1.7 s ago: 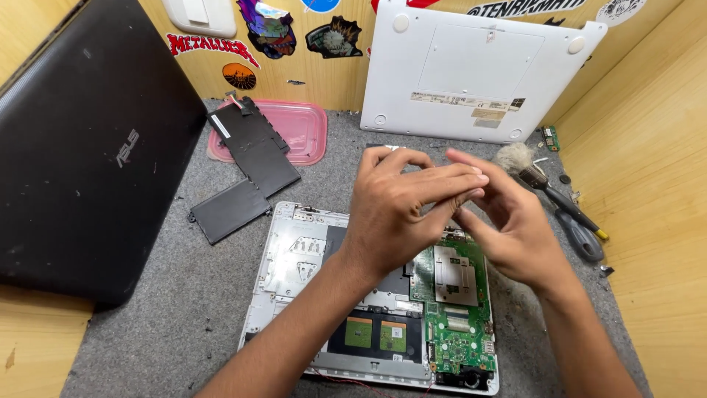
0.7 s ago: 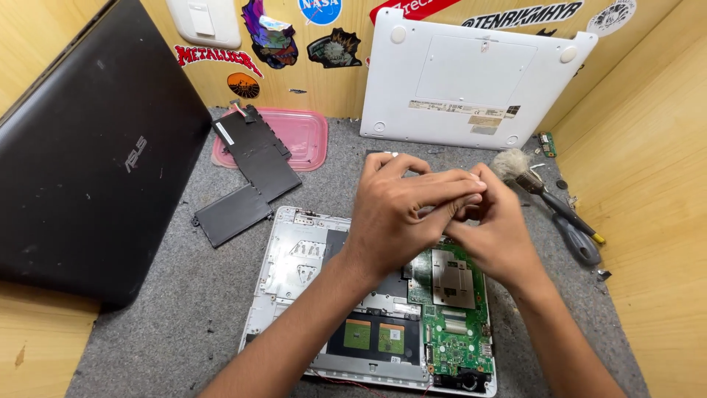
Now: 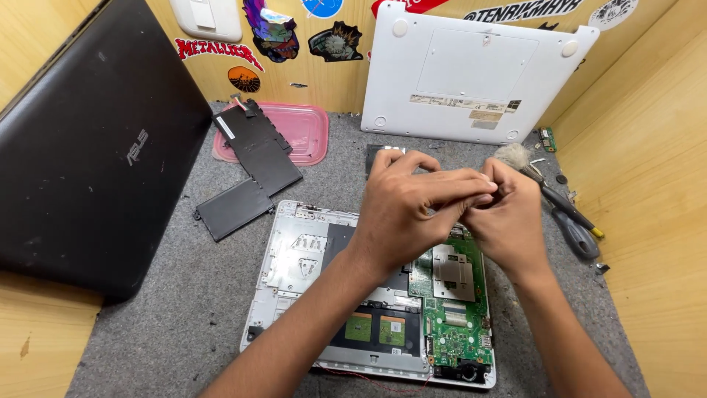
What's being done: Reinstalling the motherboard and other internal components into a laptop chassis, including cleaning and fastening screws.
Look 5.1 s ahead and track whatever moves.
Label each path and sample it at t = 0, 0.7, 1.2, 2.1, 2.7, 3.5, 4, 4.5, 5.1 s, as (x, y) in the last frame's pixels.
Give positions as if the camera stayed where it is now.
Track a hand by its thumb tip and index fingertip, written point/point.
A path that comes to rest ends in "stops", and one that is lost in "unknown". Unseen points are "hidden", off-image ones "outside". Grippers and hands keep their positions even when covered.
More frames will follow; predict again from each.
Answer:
large red-handled screwdriver: hidden (436, 197) (440, 199) (539, 152) (519, 163) (511, 165) (498, 160) (470, 181) (435, 207)
small teal screwdriver with red cap: hidden hidden hidden (374, 164) (333, 169) (343, 162) stops
left hand: (460, 193)/(485, 186) (465, 188)/(477, 175) (363, 116)/(369, 105) (392, 158)/(399, 140) (394, 173)/(412, 171) (395, 174)/(412, 175) (457, 138)/(471, 82) (556, 127)/(609, 94) (544, 108)/(579, 83)
right hand: (455, 201)/(484, 207) (444, 207)/(463, 201) (445, 212)/(443, 194) (503, 175)/(504, 167) (484, 186)/(485, 182) (479, 185)/(482, 182) (463, 188)/(468, 182) (498, 187)/(490, 156) (499, 147)/(508, 139)

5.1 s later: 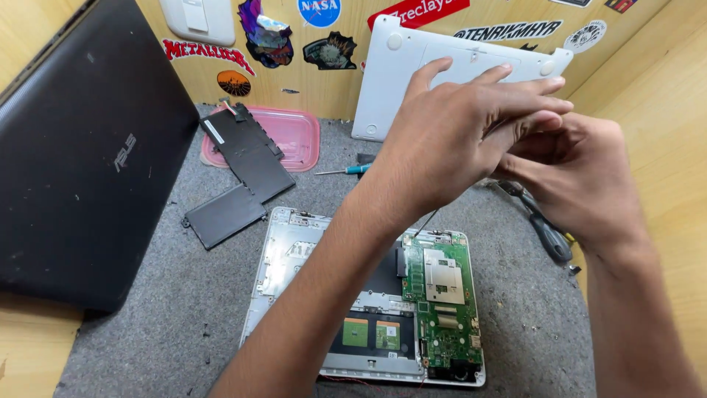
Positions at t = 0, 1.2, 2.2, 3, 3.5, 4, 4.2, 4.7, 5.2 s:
left hand: (532, 125)/(562, 104) (548, 135)/(578, 110) (549, 131)/(571, 121) (544, 121)/(561, 111) (557, 133)/(576, 118) (562, 130)/(573, 117) (560, 127)/(567, 125) (550, 123)/(564, 114) (547, 124)/(548, 141)
right hand: (489, 159)/(497, 152) (482, 153)/(501, 150) (482, 169)/(489, 157) (474, 169)/(483, 118) (478, 164)/(509, 173) (502, 167)/(502, 134) (501, 163)/(502, 141) (500, 160)/(506, 139) (490, 161)/(506, 148)

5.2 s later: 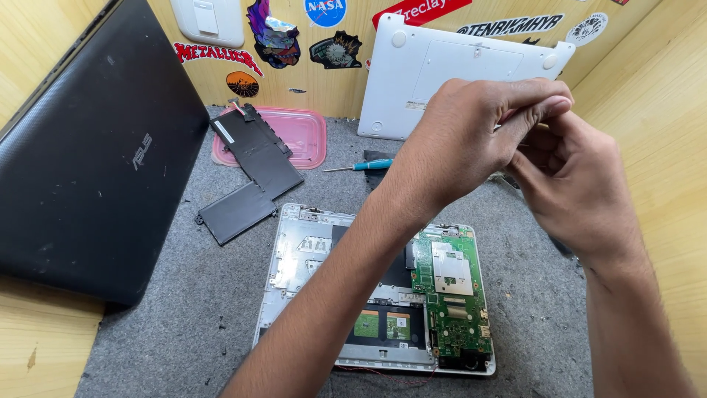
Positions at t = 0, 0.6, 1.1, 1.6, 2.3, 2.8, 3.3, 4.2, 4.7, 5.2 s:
large red-handled screwdriver: hidden (452, 200) (458, 195) (446, 197) (457, 187) (451, 199) (447, 208) (445, 194) (446, 194) (554, 147)
left hand: (553, 108)/(554, 125) (548, 111)/(557, 106) (545, 112)/(550, 107) (544, 107)/(549, 105) (538, 98)/(544, 98) (583, 129)/(598, 122) (539, 115)/(566, 119) (553, 117)/(566, 121) (563, 124)/(583, 117) (453, 202)/(423, 208)
right hand: (496, 149)/(512, 135) (477, 162)/(495, 148) (474, 165)/(477, 157) (480, 170)/(472, 163) (454, 159)/(472, 147) (454, 136)/(442, 112) (441, 137)/(421, 134) (500, 128)/(482, 108) (488, 113)/(481, 93) (636, 115)/(588, 120)

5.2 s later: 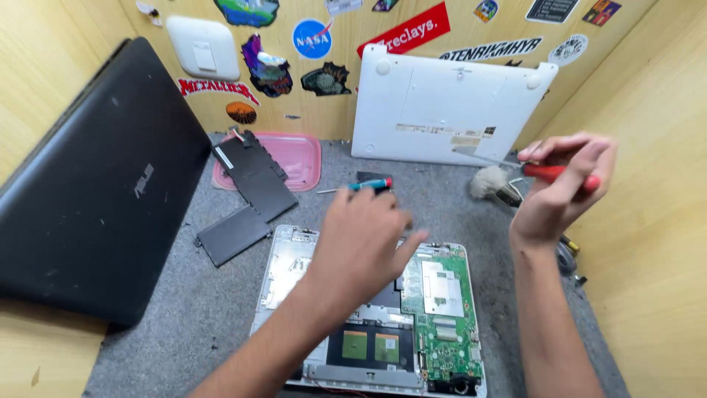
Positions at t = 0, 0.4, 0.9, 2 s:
large red-handled screwdriver: (527, 168) (481, 182) (491, 164) hidden
small teal screwdriver with red cap: (357, 186) (357, 186) (357, 186) (428, 184)
open white laptop chassis with green motherboard: (368, 311) (367, 314) (374, 326) (353, 319)
left hand: (432, 221)/(406, 227) (400, 247)/(377, 243) (405, 275)/(390, 252) (371, 248)/(346, 229)
right hand: (598, 137)/(559, 141) (546, 158)/(495, 177) (510, 143)/(502, 161) (440, 172)/(446, 164)

